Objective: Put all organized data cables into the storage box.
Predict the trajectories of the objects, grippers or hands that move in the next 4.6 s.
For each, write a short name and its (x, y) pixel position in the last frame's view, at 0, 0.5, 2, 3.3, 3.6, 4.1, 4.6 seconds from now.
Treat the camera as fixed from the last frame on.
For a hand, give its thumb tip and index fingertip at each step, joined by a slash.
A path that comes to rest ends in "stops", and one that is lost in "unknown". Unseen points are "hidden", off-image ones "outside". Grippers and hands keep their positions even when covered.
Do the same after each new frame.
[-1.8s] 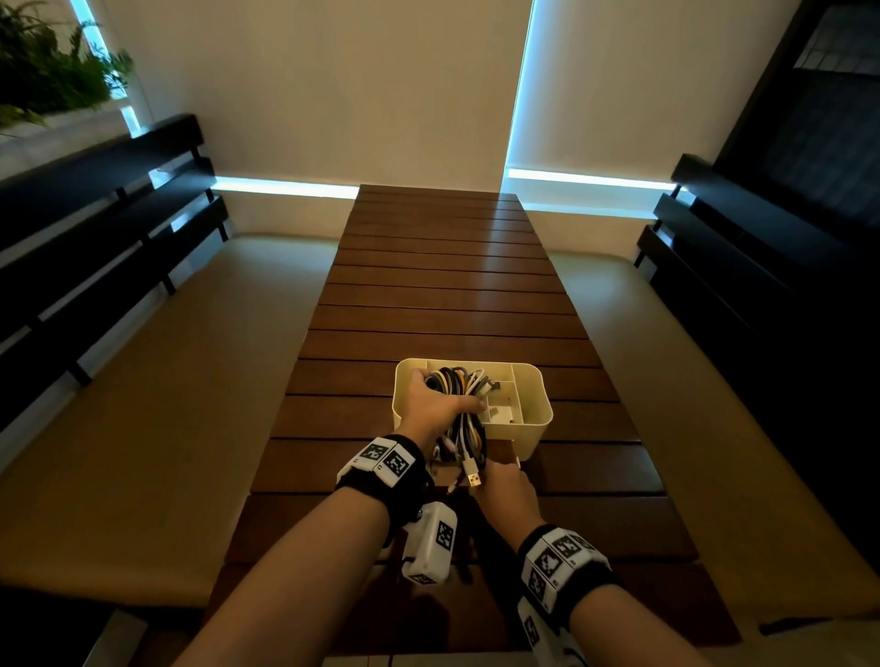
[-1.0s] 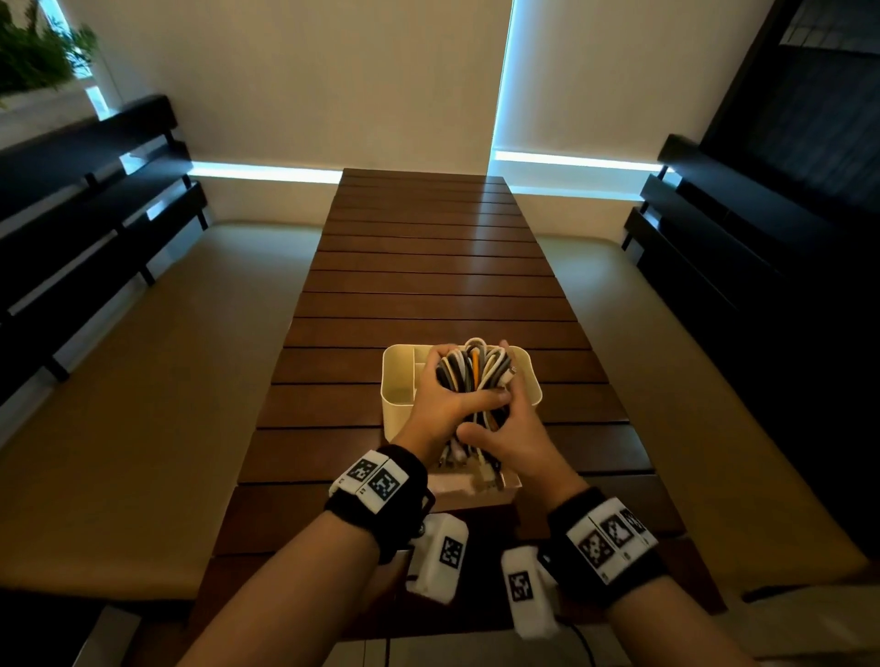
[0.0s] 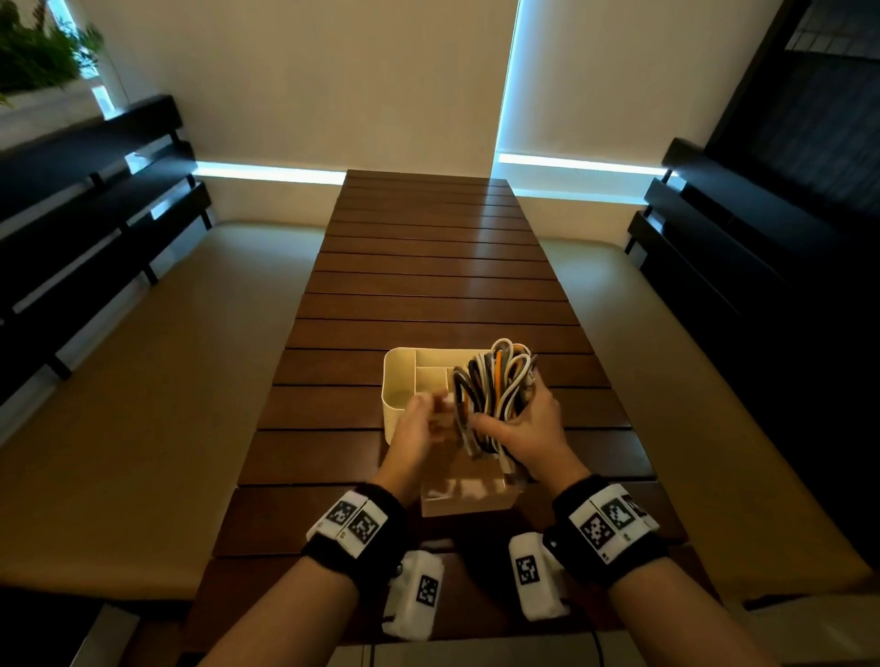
bundle of coiled data cables: (496, 393) (454, 438) (449, 470) (453, 469) (455, 468) stops
left hand: (430, 393)/(455, 397) (446, 476)/(433, 453) (404, 479)/(423, 446) (444, 491)/(438, 458) (440, 504)/(440, 502) (445, 478)/(461, 455) (450, 508)/(438, 514)
right hand: (469, 418)/(491, 374) (446, 471)/(460, 406) (472, 477)/(446, 427) (467, 483)/(459, 454) (461, 492)/(460, 461) (476, 491)/(481, 475) (466, 486)/(471, 468)

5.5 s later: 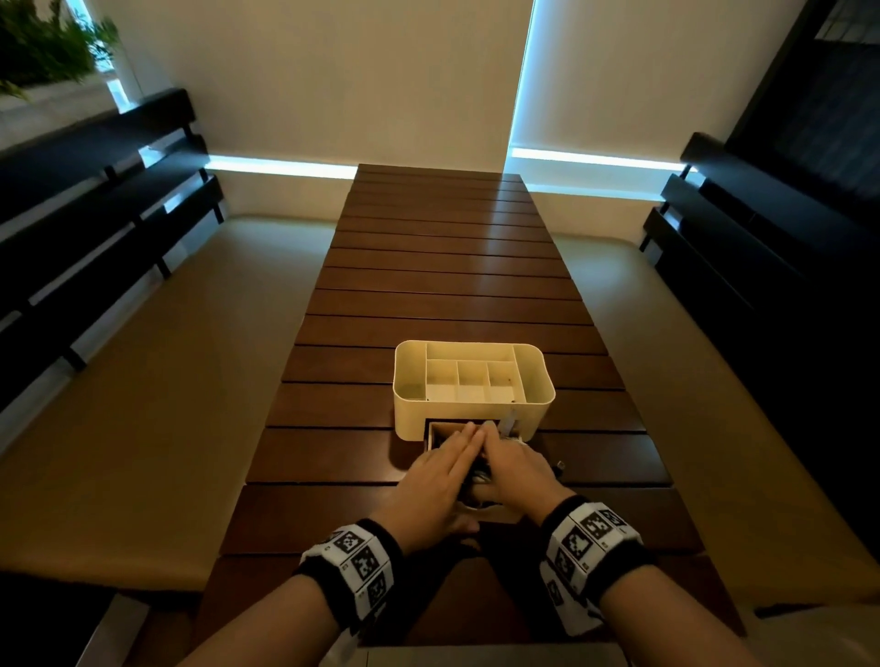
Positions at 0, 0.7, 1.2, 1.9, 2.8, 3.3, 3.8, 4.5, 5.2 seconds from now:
bundle of coiled data cables: (480, 470) (498, 466) (495, 468) (488, 466) (493, 469) (501, 473) stops
left hand: (480, 526)/(480, 427) (494, 468)/(482, 427) (492, 472)/(486, 432) (492, 468)/(477, 449) (491, 463)/(482, 449) (493, 469)/(491, 449) (495, 468)/(493, 455) (496, 465)/(498, 453) (507, 465)/(497, 451)
right hand: (465, 488)/(473, 428) (529, 513)/(526, 512) (521, 432)/(510, 429) (522, 427)/(521, 418) (507, 463)/(519, 443) (500, 461)/(517, 439) (521, 454)/(526, 464) (499, 463)/(509, 466) (523, 495)/(524, 486)

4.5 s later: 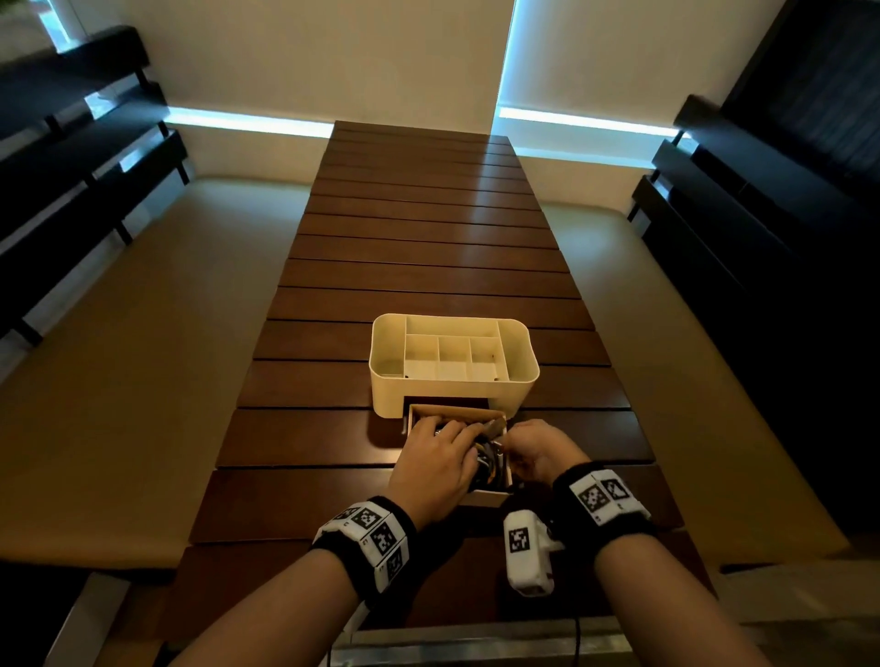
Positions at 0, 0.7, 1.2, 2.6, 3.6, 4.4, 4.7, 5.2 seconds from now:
cream compartment storage box: (454, 362) (454, 362) (454, 362) (454, 362) (455, 376) (455, 377) (455, 377) (454, 385)
left hand: (478, 447)/(480, 434) (489, 448)/(480, 432) (488, 454)/(482, 433) (484, 535)/(470, 460) (491, 495)/(475, 431) (459, 462)/(465, 450) (459, 468)/(457, 463) (450, 456)/(435, 481)
right hand: (481, 444)/(491, 447) (505, 477)/(506, 468) (499, 468)/(504, 462) (466, 415)/(455, 313) (478, 421)/(466, 331) (473, 419)/(467, 331) (473, 423)/(466, 331) (469, 432)/(466, 339)

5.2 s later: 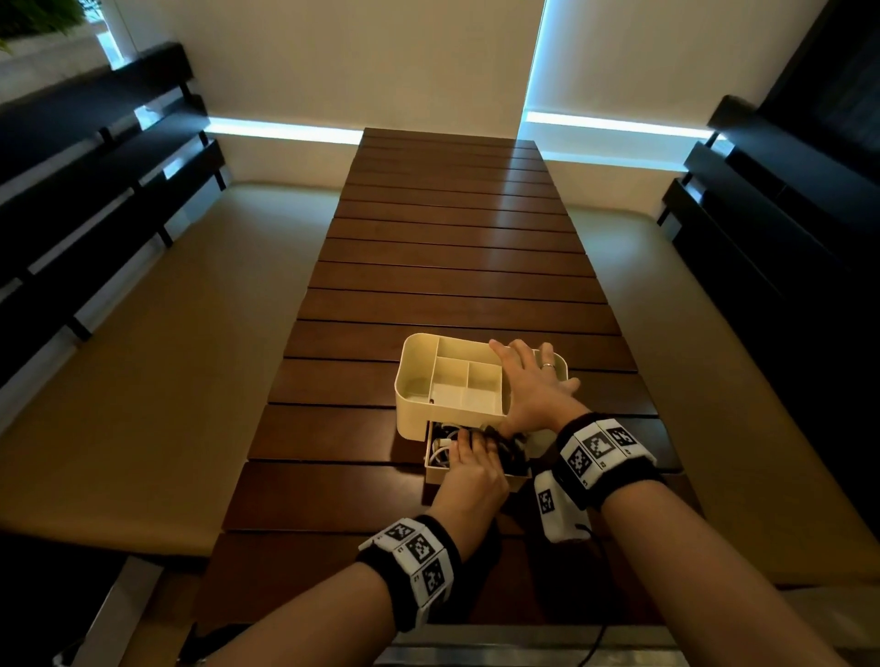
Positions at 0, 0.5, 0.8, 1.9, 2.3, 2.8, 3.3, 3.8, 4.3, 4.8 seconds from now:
bundle of coiled data cables: (496, 448) (494, 455) (495, 459) (452, 455) (452, 461) (480, 461) (480, 461) (469, 460) (474, 461) (470, 384)
cream compartment storage box: (478, 388) (476, 408) (476, 408) (476, 413) (471, 417) (471, 418) (472, 416) (473, 414) (476, 415) (475, 345)
small pinkish storage drawer: (480, 462) (486, 466) (487, 474) (469, 467) (472, 470) (475, 472) (474, 471) (472, 472) (472, 469) (470, 394)
left hand: (474, 458)/(458, 482) (464, 506)/(465, 491) (473, 476)/(484, 471) (500, 506)/(504, 441) (493, 506)/(495, 497) (436, 452)/(466, 385) (436, 445)/(464, 383) (449, 464)/(468, 387) (441, 463)/(469, 387) (445, 375)/(470, 317)
right hand: (493, 435)/(491, 342) (503, 453)/(484, 356) (501, 451)/(485, 355) (513, 463)/(485, 362) (502, 466)/(484, 376) (536, 470)/(491, 378) (522, 460)/(496, 373) (492, 461)/(498, 382) (496, 463)/(497, 379) (492, 393)/(495, 325)

